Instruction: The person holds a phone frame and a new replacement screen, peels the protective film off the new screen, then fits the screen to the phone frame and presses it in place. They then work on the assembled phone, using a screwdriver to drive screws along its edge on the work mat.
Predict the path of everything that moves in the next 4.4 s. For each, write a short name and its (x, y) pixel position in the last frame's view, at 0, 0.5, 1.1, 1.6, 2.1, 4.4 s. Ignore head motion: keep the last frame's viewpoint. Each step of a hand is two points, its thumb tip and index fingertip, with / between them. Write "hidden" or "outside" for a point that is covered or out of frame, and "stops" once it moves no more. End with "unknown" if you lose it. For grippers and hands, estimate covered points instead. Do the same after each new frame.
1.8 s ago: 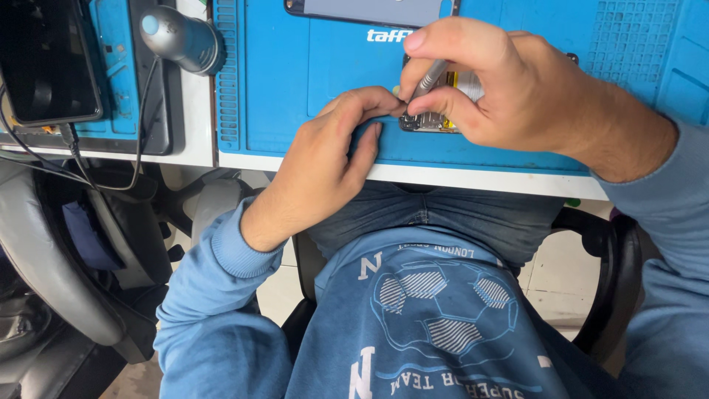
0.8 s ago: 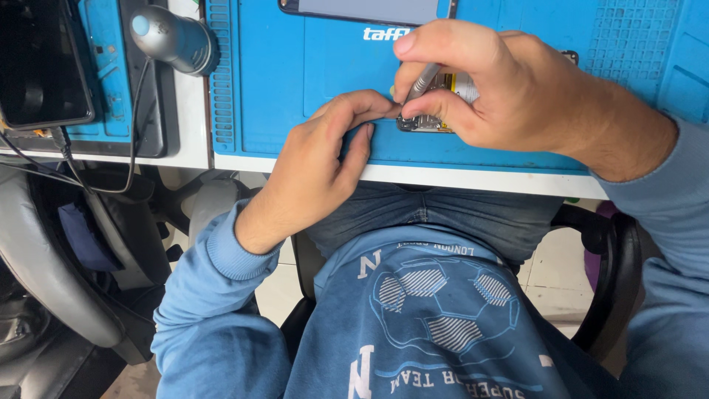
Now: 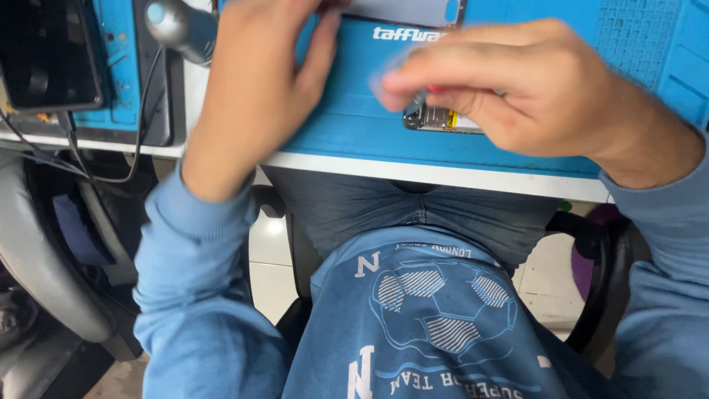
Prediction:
silver precision screwdriver: (421, 100) (432, 83) (435, 71) (482, 17) (475, 13) outside
right hand: (431, 108)/(418, 88) (441, 99)/(429, 71) (425, 98)/(436, 31) (493, 34)/(493, 14) (481, 26)/(476, 19) (431, 27)/(432, 17)

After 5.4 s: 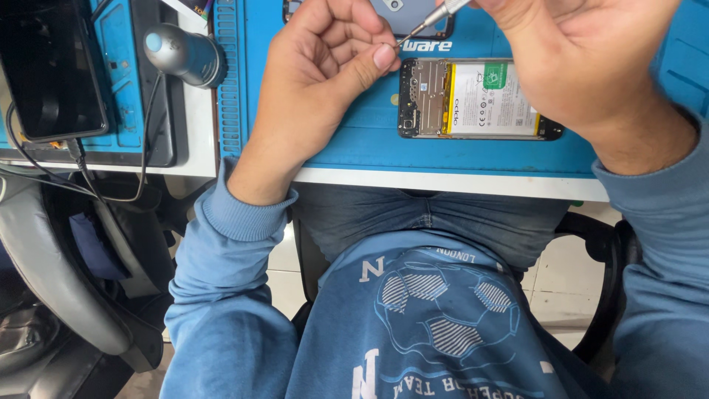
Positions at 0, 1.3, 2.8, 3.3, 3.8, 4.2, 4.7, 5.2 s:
silver precision screwdriver: (449, 8) (450, 33) (435, 60) (437, 75) (418, 67) (403, 61) outside outside
left hand: (387, 52)/(373, 34) (388, 96)/(395, 64) (377, 106)/(407, 94) unknown
right hand: (474, 49)/(485, 20) (454, 37)/(450, 39) (419, 88)/(416, 37) (429, 94)/(432, 52) (411, 79)/(389, 50) (393, 83)/(367, 32) (449, 3)/outside outside

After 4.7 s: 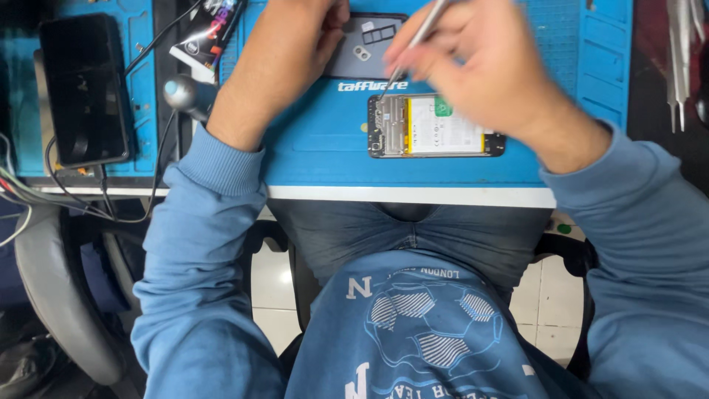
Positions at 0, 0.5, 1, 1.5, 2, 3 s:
silver precision screwdriver: (422, 33) (449, 47) (460, 59) (462, 61) (454, 63) (428, 64)
left hand: (338, 35)/(337, 17) (352, 93)/(349, 72) (360, 110)/(358, 85) (363, 110)/(362, 90) (362, 113)/(363, 96) (345, 88)/(329, 72)
right hand: (408, 56)/(412, 22) (437, 52)/outside (441, 65)/outside (445, 62)/outside (437, 68)/outside (418, 78)/(444, 28)

